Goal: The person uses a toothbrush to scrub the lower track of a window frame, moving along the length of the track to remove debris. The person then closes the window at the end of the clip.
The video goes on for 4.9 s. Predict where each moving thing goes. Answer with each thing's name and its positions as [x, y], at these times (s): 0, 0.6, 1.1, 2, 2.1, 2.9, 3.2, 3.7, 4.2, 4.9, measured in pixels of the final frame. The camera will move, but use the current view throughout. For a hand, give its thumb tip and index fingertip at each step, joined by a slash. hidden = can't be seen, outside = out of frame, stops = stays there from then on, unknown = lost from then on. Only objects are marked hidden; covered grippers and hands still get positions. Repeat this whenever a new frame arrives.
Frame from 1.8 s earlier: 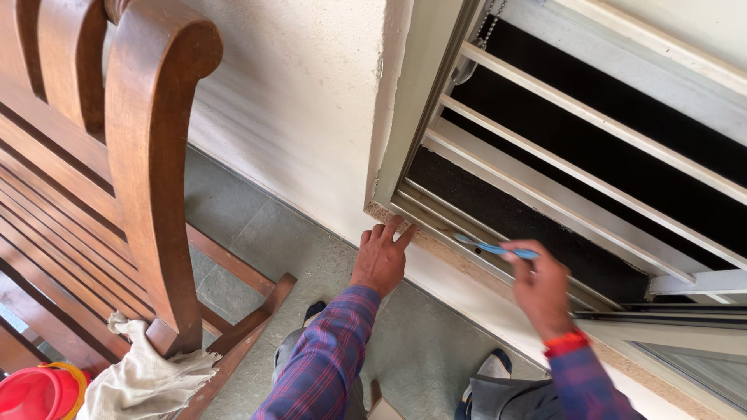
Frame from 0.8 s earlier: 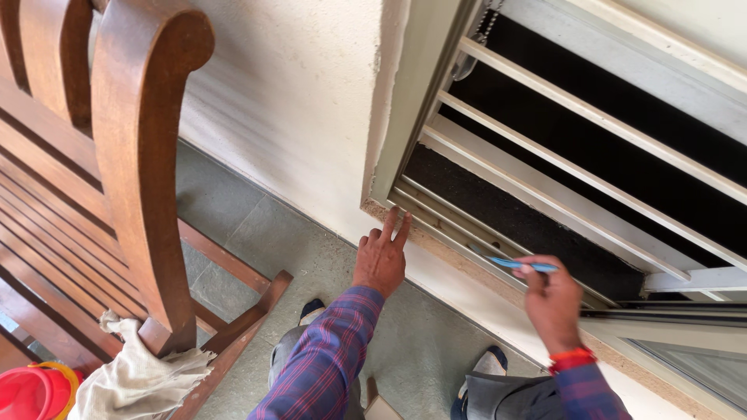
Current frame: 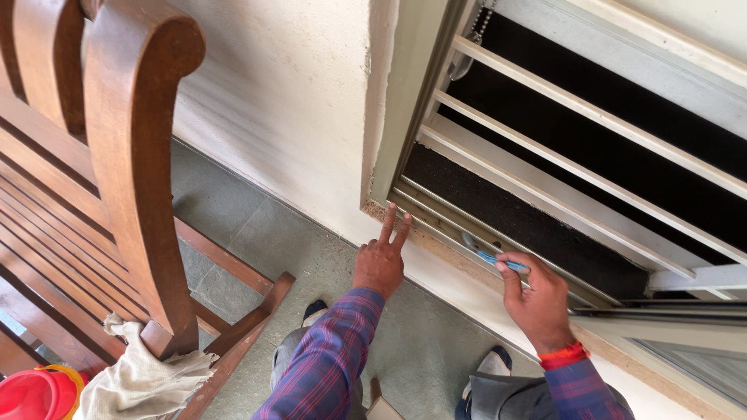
blue toothbrush: [494, 259] [497, 261] [481, 251] [441, 222] [438, 218] [434, 239] [421, 253] [431, 228] [412, 216] [463, 236]
left hand: [388, 255]/[406, 213] [389, 256]/[406, 213] [390, 257]/[407, 212] [388, 259]/[405, 211] [388, 259]/[405, 211] [398, 253]/[397, 226] [369, 258]/[382, 236] [357, 246]/[378, 224] [371, 250]/[386, 226] [391, 251]/[395, 225]
right hand: [499, 265]/[499, 256] [503, 267]/[503, 260] [485, 257]/[485, 249] [446, 226]/[446, 220] [446, 220]/[443, 215] [449, 242]/[442, 235] [433, 256]/[430, 249] [446, 243]/[435, 231] [429, 228]/[417, 222] [474, 237]/[469, 230]

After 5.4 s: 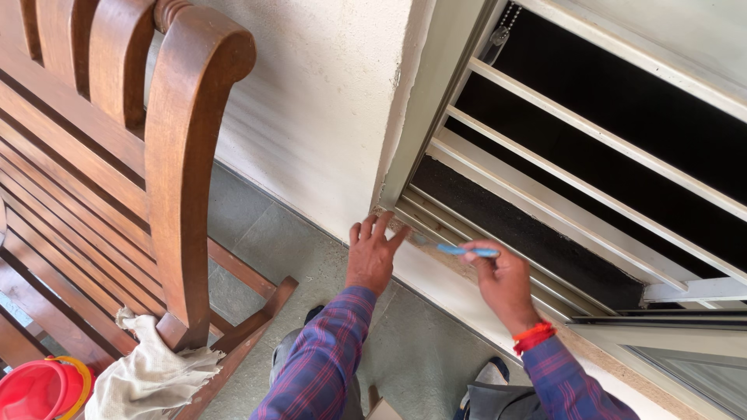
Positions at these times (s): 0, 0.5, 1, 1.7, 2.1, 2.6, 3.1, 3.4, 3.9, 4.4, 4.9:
blue toothbrush: [456, 250] [426, 206] [469, 231] [433, 207] [456, 217] [459, 242] [456, 252] [434, 235] [512, 263] [495, 252] [482, 238]
left hand: [383, 244]/[406, 229] [385, 243]/[405, 226] [416, 257]/[416, 231] [389, 242]/[410, 227] [387, 246]/[398, 241] [387, 248]/[398, 244] [387, 248]/[398, 243] [388, 247]/[398, 240] [407, 247]/[415, 227] [416, 247]/[426, 215] [421, 243]/[426, 210]
right hand: [470, 256]/[464, 251] [441, 206]/[432, 201] [485, 228]/[477, 225] [447, 209]/[441, 203] [468, 217]/[462, 212] [477, 254]/[466, 243] [465, 263]/[464, 254] [439, 245]/[439, 235] [527, 274]/[523, 262] [510, 258]/[504, 249] [497, 249]/[492, 237]

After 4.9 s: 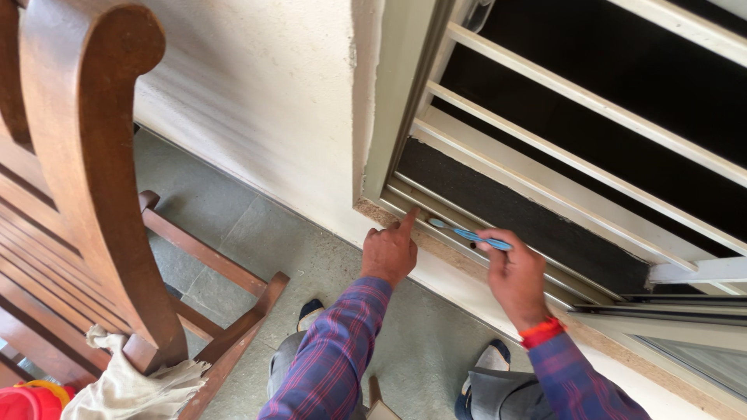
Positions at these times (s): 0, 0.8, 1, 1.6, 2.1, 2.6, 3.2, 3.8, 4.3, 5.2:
blue toothbrush: [470, 236] [465, 237] [469, 233] [466, 223] [453, 224] [464, 236] [440, 281] [448, 279] [527, 271] [503, 261]
left hand: [408, 241]/[412, 205] [413, 240]/[415, 205] [408, 236]/[411, 205] [405, 233]/[405, 202] [402, 233]/[404, 201] [399, 234]/[402, 200] [395, 281]/[412, 258] [385, 271]/[414, 256] [372, 262]/[399, 239] [380, 261]/[403, 243]
right hand: [487, 246]/[481, 233] [475, 249]/[476, 237] [483, 243]/[480, 233] [479, 227]/[474, 218] [470, 230]/[463, 223] [488, 246]/[480, 236] [455, 279]/[450, 273] [463, 281]/[459, 275] [540, 276]/[535, 268] [518, 271]/[513, 262]

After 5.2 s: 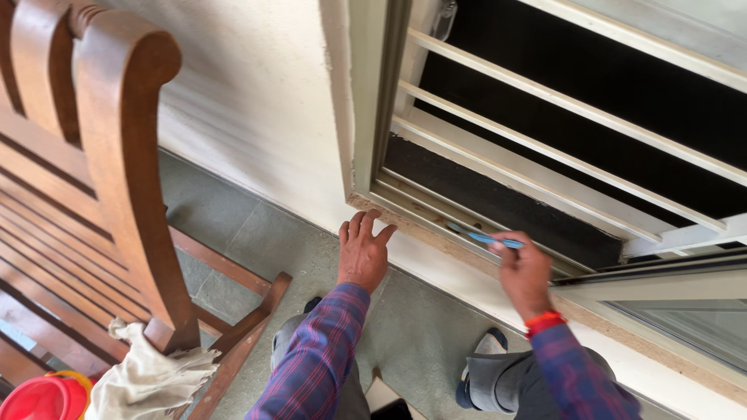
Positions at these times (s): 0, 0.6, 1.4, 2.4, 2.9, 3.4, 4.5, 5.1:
blue toothbrush: [484, 238] [497, 235] [475, 216] [476, 227] [530, 245] [536, 231] [519, 240] [519, 222]
left hand: [374, 245]/[393, 228] [405, 241]/[417, 221] [424, 238]/[436, 222] [425, 234]/[436, 221] [426, 231]/[436, 219] [426, 230]/[435, 220] [426, 231]/[434, 222] [416, 224]/[424, 214]
right hand: [498, 246]/[493, 239] [508, 239]/[507, 232] [477, 208]/[477, 210] [504, 256]/[480, 242] [537, 248]/[540, 241] [534, 221]/[543, 231] [520, 231]/[520, 234] [508, 216]/[521, 229]

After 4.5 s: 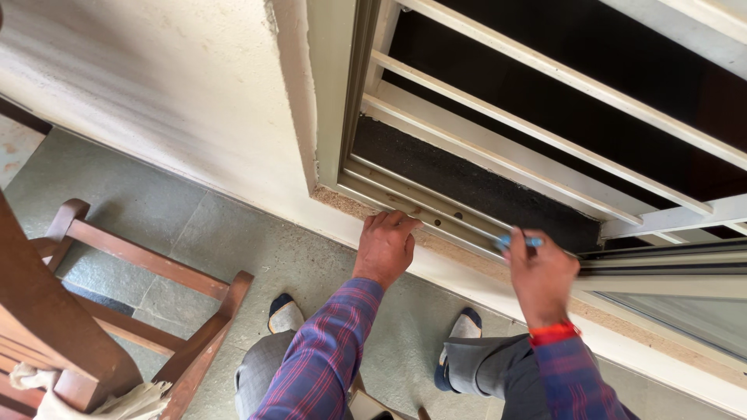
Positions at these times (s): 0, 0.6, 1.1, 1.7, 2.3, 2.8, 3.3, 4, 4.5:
blue toothbrush: [511, 241] [510, 220] [507, 216] [424, 208] [417, 201] [375, 163] [450, 189] [439, 182] [401, 162]
left hand: [407, 233]/[417, 222] [397, 225]/[405, 214] [373, 216]/[374, 190] [364, 216]/[359, 180] [360, 213]/[343, 173] [360, 213]/[339, 173] [381, 216]/[369, 174] [353, 214]/[370, 193] [359, 215]/[372, 199]
right hand: [513, 231]/[512, 234] [498, 214]/[512, 228] [500, 202]/[506, 221] [433, 218]/[429, 207] [437, 208]/[421, 199] [395, 173]/[381, 163] [459, 187]/[453, 185] [454, 186]/[447, 180] [410, 160]/[404, 158]

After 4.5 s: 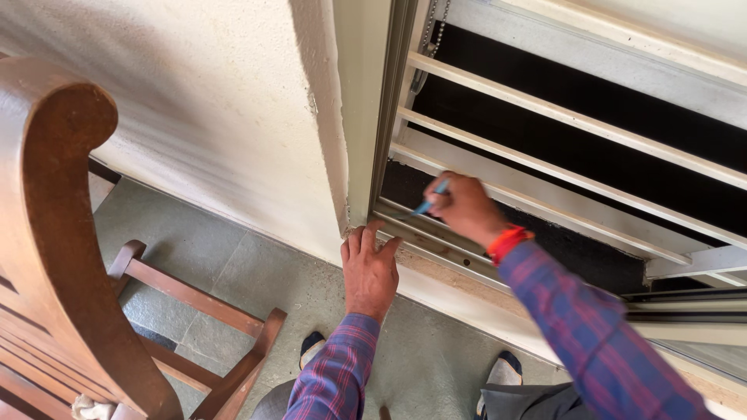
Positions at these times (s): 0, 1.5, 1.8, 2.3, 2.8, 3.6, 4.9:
blue toothbrush: [426, 203] [513, 257] [484, 241] [517, 279] [485, 266] [484, 262] [424, 241]
left hand: [387, 254]/[399, 238] [388, 252]/[394, 228] [391, 256]/[395, 228] [401, 263]/[397, 224] [397, 259]/[404, 226] [398, 258]/[406, 226] [388, 244]/[383, 221]
right hand: [435, 201]/[429, 199] [521, 260]/[516, 253] [498, 246]/[493, 239] [530, 292]/[524, 282] [506, 277]/[494, 267] [493, 277]/[489, 266] [444, 248]/[435, 242]

